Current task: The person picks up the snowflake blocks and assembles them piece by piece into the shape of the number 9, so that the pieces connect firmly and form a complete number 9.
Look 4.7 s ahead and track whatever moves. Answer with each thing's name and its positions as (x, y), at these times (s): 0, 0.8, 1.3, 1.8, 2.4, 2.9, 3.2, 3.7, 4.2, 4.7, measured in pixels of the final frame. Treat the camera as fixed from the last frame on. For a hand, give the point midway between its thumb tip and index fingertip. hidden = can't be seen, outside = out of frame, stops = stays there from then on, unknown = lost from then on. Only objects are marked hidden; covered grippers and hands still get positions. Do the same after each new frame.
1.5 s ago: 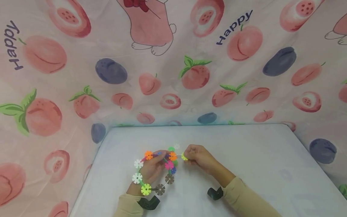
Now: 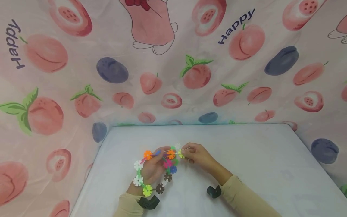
multicolored snowflake block assembly: (155, 171) (154, 170) (158, 167) (158, 166) (154, 166) (150, 166) (147, 166) stops
white snowflake block: (176, 154) (175, 152) (180, 150) (180, 150) (174, 148) (170, 148) (167, 147) stops
yellow snowflake block: (181, 154) (181, 152) (185, 150) (185, 151) (179, 148) (176, 147) (173, 147) stops
left hand: (168, 149) (163, 154) (166, 150) (167, 149) (162, 147) (161, 146) (158, 147) (160, 147) stops
right hand: (182, 152) (183, 151) (187, 150) (187, 150) (182, 147) (183, 142) (180, 143) (181, 147) (182, 150) (181, 153)

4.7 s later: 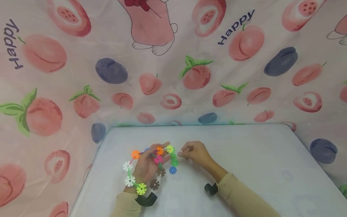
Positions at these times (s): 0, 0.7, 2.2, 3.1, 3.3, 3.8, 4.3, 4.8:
white snowflake block: (165, 149) (167, 148) (158, 147) (159, 148) (159, 148) (160, 149) (162, 149) (163, 149)
yellow snowflake block: (170, 149) (172, 147) (163, 145) (164, 147) (164, 147) (165, 148) (167, 148) (168, 148)
white snowflake block: (180, 151) (179, 149) (168, 148) (169, 149) (170, 150) (170, 151) stops
green snowflake block: (175, 162) (175, 162) (175, 162) (177, 162) (176, 161) (178, 156) stops
left hand: (160, 146) (161, 145) (152, 144) (154, 145) (154, 145) (155, 145) (156, 145) (158, 146)
right hand: (181, 153) (180, 151) (177, 154) (177, 162) (178, 159) (181, 153) stops

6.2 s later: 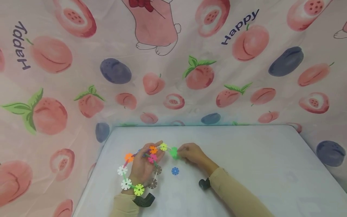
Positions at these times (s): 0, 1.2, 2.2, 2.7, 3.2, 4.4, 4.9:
multicolored snowflake block assembly: (141, 169) (141, 169) (142, 168) (142, 169) (144, 170) (149, 171) (147, 170)

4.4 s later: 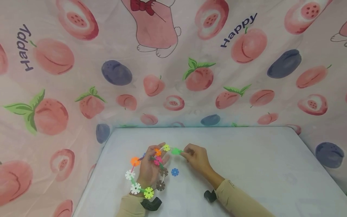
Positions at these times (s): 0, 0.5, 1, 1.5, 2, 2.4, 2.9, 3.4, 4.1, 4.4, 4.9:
multicolored snowflake block assembly: (149, 172) (147, 171) (142, 170) (135, 169) (135, 170) (135, 169) (135, 168) (136, 167) (135, 168) (137, 169) (139, 170)
white snowflake block: (162, 150) (162, 150) (156, 149) (149, 147) (149, 147) (149, 147) (149, 146) (150, 146) (151, 146) (152, 147) (154, 148)
yellow snowflake block: (166, 148) (166, 148) (161, 146) (154, 145) (154, 145) (153, 144) (154, 144) (155, 143) (156, 144) (157, 144) (159, 146)
white snowflake block: (171, 149) (171, 150) (165, 148) (159, 146) (158, 146) (158, 146) (159, 145) (160, 145) (160, 145) (162, 146) (164, 146)
green snowflake block: (175, 151) (175, 152) (170, 150) (164, 148) (164, 148) (163, 148) (164, 147) (165, 146) (166, 147) (167, 147) (169, 148)
green snowflake block: (179, 153) (180, 153) (176, 152) (169, 150) (169, 150) (168, 149) (169, 149) (170, 148) (171, 148) (172, 148) (174, 148)
left hand: (158, 149) (158, 149) (152, 147) (144, 146) (144, 145) (144, 145) (144, 145) (144, 144) (145, 144) (146, 145) (150, 147)
right hand: (183, 153) (183, 155) (181, 154) (177, 150) (174, 151) (176, 153) (178, 151) stops

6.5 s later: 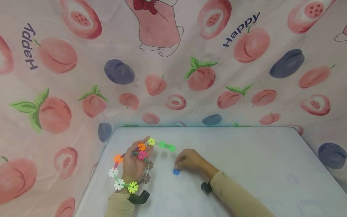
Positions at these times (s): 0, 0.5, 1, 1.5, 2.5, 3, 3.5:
multicolored snowflake block assembly: (133, 168) (134, 168) (134, 167) (135, 167) (136, 168) (136, 168) (140, 169)
white snowflake block: (146, 144) (148, 145) (149, 145) (149, 145) (150, 146) (151, 146) (153, 146)
blue snowflake block: (176, 172) (176, 171) (178, 168) (183, 153) (181, 152) (181, 152) (183, 149)
left hand: (141, 143) (142, 143) (142, 143) (143, 144) (144, 144) (145, 144) (149, 146)
right hand: (176, 165) (177, 171) (180, 167) (186, 154) (184, 153) (184, 152) (186, 150)

